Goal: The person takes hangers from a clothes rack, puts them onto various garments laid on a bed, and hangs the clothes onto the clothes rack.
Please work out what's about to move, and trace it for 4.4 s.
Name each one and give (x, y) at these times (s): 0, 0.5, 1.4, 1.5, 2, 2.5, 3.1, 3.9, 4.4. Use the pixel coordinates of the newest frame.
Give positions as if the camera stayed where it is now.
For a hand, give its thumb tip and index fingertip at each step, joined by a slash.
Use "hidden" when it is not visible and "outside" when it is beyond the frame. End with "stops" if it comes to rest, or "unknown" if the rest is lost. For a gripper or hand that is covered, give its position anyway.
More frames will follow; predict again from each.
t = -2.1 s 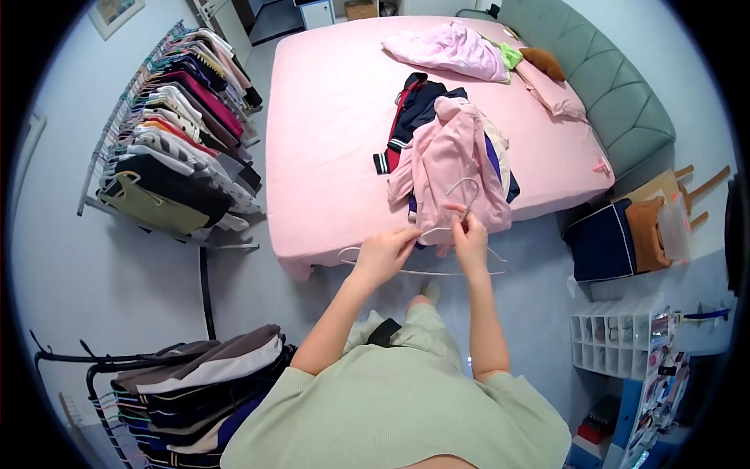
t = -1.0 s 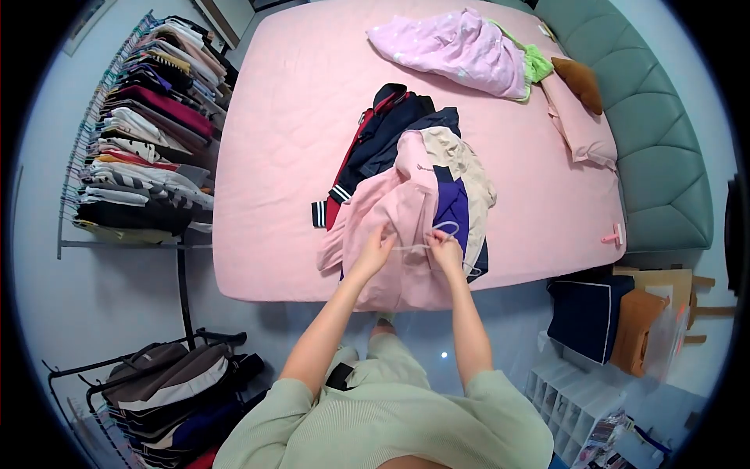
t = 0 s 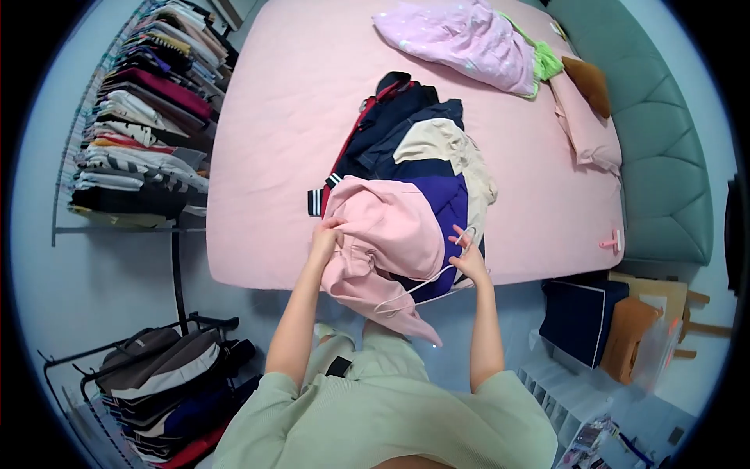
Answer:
pale pink hanger: (436, 279) (359, 284) (157, 387) (161, 405) (172, 421) (154, 419) (152, 408) (169, 416) (178, 439)
pink button-up shirt: (381, 240) (304, 255) (239, 343) (234, 356) (233, 383) (219, 397) (202, 401) (212, 426) (222, 444)
left hand: (339, 238)/(348, 226) (231, 277)/(242, 250) (238, 398)/(217, 384) (235, 402)/(212, 391) (221, 421)/(217, 417) (223, 444)/(216, 446) outside/(218, 465) outside outside
right hand: (450, 259)/(456, 227) (356, 260)/(340, 250) (162, 375)/(170, 384) (164, 396)/(172, 403) (164, 413)/(167, 414) (146, 415)/(152, 419) (134, 393)/(139, 397) (145, 400)/(144, 398) (165, 432)/(176, 431)

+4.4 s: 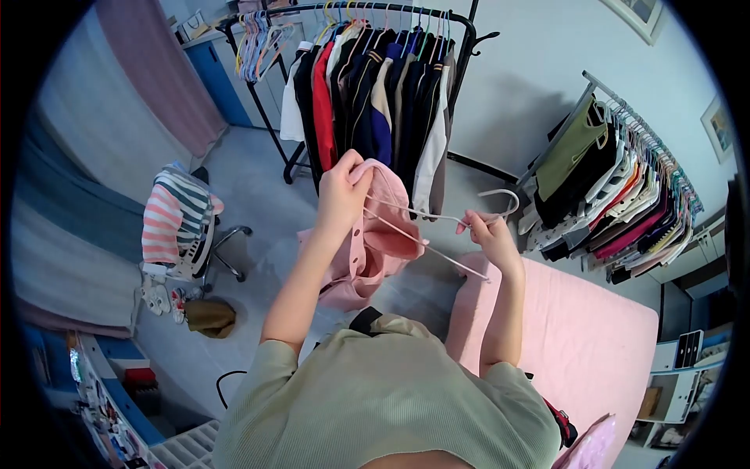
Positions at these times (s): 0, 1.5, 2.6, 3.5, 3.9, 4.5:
pale pink hanger: (445, 219) (437, 177) (350, 176) (373, 172) (387, 157) (404, 152)
pink button-up shirt: (373, 234) (372, 215) (344, 238) (365, 230) (362, 221) (391, 218)
left hand: (370, 167)/(362, 172) (373, 170)/(378, 162) (290, 199)/(293, 190) (331, 204)/(331, 196) (314, 191)/(315, 178) (311, 206)/(321, 181)
right hand: (469, 212)/(461, 231) (476, 193)/(476, 191) (425, 184)/(422, 182) (404, 178)/(410, 163) (421, 166)/(425, 167) (440, 154)/(446, 153)

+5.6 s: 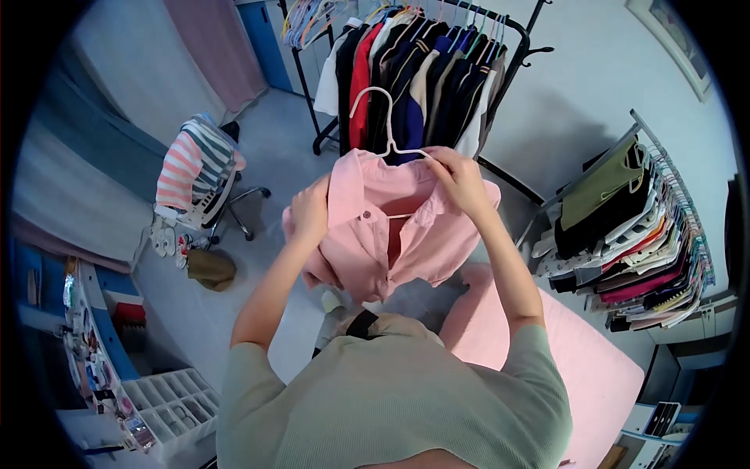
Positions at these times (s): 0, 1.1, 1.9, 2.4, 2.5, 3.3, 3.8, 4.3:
pale pink hanger: (393, 151) (261, 90) (273, 43) (293, 29) (297, 23) outside (360, 2) outside
pink button-up shirt: (387, 225) (291, 144) (287, 107) (300, 79) (306, 70) (344, 33) (361, 39) (355, 47)
left hand: (333, 190)/(336, 177) (259, 120)/(247, 98) (266, 69)/(278, 72) (280, 68)/(281, 56) (282, 62)/(283, 46) (313, 31)/(318, 12) (337, 43)/(345, 25) (307, 26)/(308, 15)
right hand: (430, 161)/(430, 159) (265, 104)/(260, 104) (272, 59)/(269, 60) (288, 42)/(285, 42) (294, 37)/(291, 38) (330, 2)/(330, 0) (345, 10)/(348, 10) (308, 14)/(313, 6)

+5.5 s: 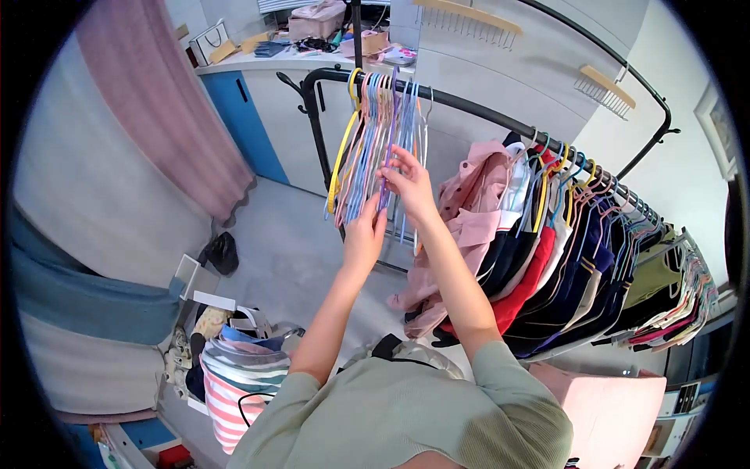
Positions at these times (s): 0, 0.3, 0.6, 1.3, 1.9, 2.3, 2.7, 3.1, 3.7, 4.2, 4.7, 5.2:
purple hanger: (389, 158) (392, 185) (423, 266) (544, 354) (574, 466) outside outside outside outside outside outside outside
left hand: (384, 212)/(380, 199) (371, 219)/(375, 210) (391, 223)/(387, 195) (515, 336)/(519, 329) (574, 445)/(578, 444) (582, 464)/(583, 463) (593, 460)/(593, 462) outside outside outside outside outside
right hand: (384, 170)/(390, 149) (388, 190)/(387, 173) (422, 266)/(418, 254) (566, 385)/(569, 366) outside outside outside outside outside outside outside outside

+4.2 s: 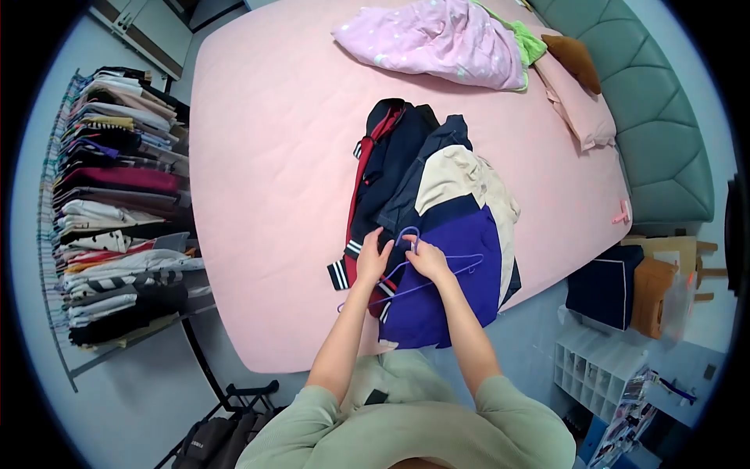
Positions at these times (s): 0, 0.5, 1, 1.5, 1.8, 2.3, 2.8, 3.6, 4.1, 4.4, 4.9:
purple hanger: (410, 265) (430, 242) (438, 277) (442, 330) (459, 360) (411, 378) (429, 327) (389, 423) (326, 436) (315, 461) outside
dark blue drawstring jeans: (415, 182) (440, 174) (413, 199) (401, 239) (421, 293) (392, 300) (360, 297) (298, 340) (303, 374) (300, 372) (268, 422)
left hand: (391, 242)/(380, 227) (425, 223)/(424, 211) (397, 223)/(410, 236) (394, 287)/(397, 266) (429, 358)/(444, 349) (374, 321)/(388, 311) (305, 311)/(313, 301) (282, 390)/(270, 373) (319, 437)/(271, 433) (274, 400)/(250, 391) (230, 460)/(228, 449)
right hand: (408, 252)/(406, 238) (426, 211)/(429, 217) (428, 264)/(432, 263) (442, 289)/(450, 260) (434, 321)/(445, 296) (400, 348)/(391, 332) (422, 310)/(450, 276) (359, 418)/(328, 378) (285, 419)/(290, 405) (269, 453)/(275, 439) (236, 465)/(255, 459)

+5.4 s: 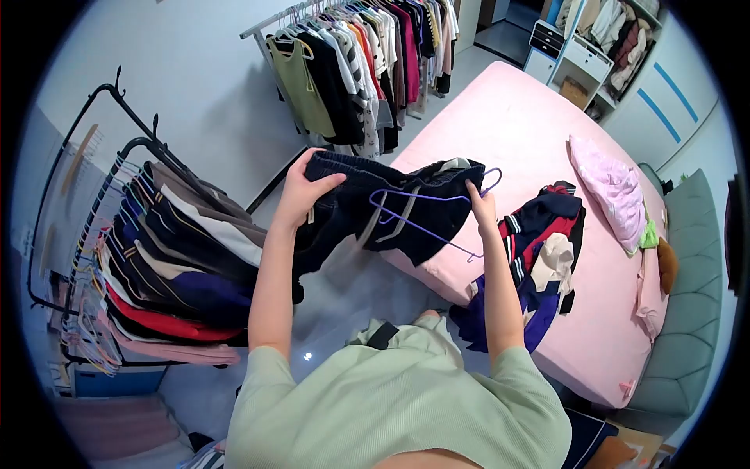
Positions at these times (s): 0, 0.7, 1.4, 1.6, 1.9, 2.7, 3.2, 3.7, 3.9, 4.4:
purple hanger: (434, 209) (508, 174) (481, 153) (469, 156) (446, 177) (452, 224) (454, 218) (450, 223) (446, 222) (463, 233)
dark blue drawstring jeans: (375, 211) (378, 240) (411, 262) (416, 271) (432, 285) (432, 299) (433, 297) (428, 295) (427, 295) (441, 283)
left hand: (343, 177)/(334, 161) (368, 186)/(365, 171) (390, 205)/(383, 191) (394, 216)/(385, 204) (409, 231)/(398, 218) (372, 268)/(354, 249) (380, 283)/(360, 265) (370, 284)/(353, 272) (362, 282)/(347, 273) (392, 276)/(381, 260)
right hand: (466, 182)/(463, 194) (538, 172)/(525, 186) (520, 141)/(507, 159) (498, 149)/(493, 171) (481, 163)/(478, 187) (482, 203)/(490, 229) (486, 194)/(494, 220) (475, 195)/(489, 216) (473, 195)/(489, 215) (471, 215)/(488, 225)

